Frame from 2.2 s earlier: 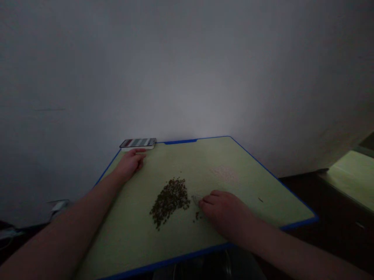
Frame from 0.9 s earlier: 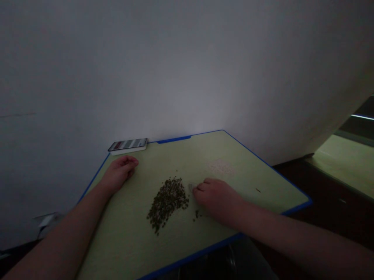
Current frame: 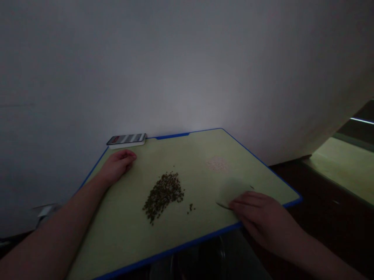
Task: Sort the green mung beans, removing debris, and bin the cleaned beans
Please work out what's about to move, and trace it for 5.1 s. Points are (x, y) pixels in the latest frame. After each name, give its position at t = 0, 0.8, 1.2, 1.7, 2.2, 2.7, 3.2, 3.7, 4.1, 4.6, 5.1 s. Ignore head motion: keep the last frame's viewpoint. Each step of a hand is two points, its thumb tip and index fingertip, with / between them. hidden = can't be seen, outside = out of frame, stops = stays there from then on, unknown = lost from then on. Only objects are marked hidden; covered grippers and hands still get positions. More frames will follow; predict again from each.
clear plastic protractor: (227, 206) (194, 192) (193, 194) (194, 198) (191, 192) (192, 200) (189, 195) (190, 203) (187, 205) (185, 199) (181, 205)
right hand: (238, 209)/(225, 207) (201, 191)/(194, 196) (202, 193)/(194, 199) (202, 198)/(194, 204) (198, 192)/(191, 197) (201, 199)/(193, 206) (198, 195)/(190, 201) (198, 201)/(191, 209) (195, 204)/(187, 211) (192, 199)/(185, 204) (188, 205)/(183, 212)

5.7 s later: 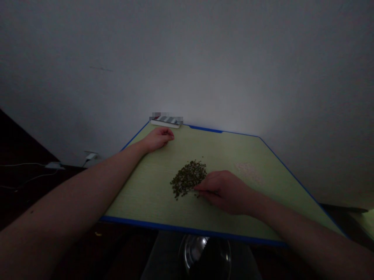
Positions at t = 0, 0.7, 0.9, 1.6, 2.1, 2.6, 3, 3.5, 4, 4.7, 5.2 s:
clear plastic protractor: (195, 191) (201, 194) (225, 182) (202, 181) (175, 195) (179, 202) (196, 213) (211, 213) (219, 219) (198, 217) (218, 229)
right hand: (200, 193)/(193, 196) (211, 192)/(204, 195) (230, 186)/(225, 186) (207, 187)/(201, 189) (188, 188)/(179, 194) (188, 192)/(177, 198) (201, 199)/(191, 209) (219, 204)/(212, 210) (230, 220)/(227, 228) (208, 208)/(196, 211) (228, 225)/(219, 231)

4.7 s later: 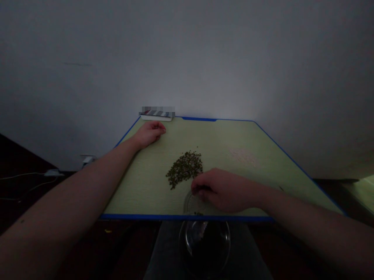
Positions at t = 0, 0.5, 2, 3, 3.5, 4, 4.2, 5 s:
clear plastic protractor: (196, 205) (215, 213) (211, 159) (205, 169) (210, 168) (217, 169) (220, 169) (220, 172)
right hand: (204, 195)/(193, 199) (224, 208)/(216, 215) (220, 160)/(210, 157) (216, 168)/(200, 169) (218, 168)/(206, 168) unknown

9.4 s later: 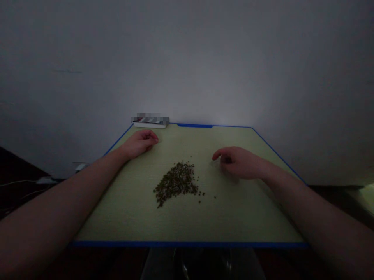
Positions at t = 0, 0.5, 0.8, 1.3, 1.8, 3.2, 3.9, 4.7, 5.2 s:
clear plastic protractor: (223, 170) (214, 180) (211, 179) (208, 177) (207, 180) (211, 168) (207, 182) (211, 187) (210, 188)
right hand: (225, 166)/(213, 162) (217, 177)/(203, 176) (214, 178)/(201, 174) (211, 176)/(197, 173) (212, 180)/(199, 178) (214, 164)/(203, 161) (212, 180)/(198, 179) (215, 184)/(201, 186) (214, 187)/(200, 187)

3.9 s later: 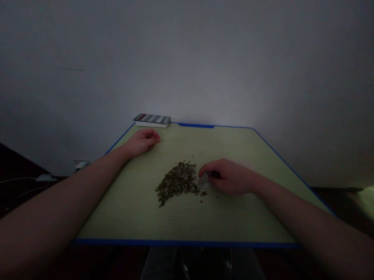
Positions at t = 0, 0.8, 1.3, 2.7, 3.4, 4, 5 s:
right hand: (213, 180)/(199, 179) (216, 185)/(202, 186) (216, 187)/(201, 187) (217, 185)/(205, 182) (217, 184)/(206, 181) (219, 180)/(208, 175) (213, 174)/(198, 172)

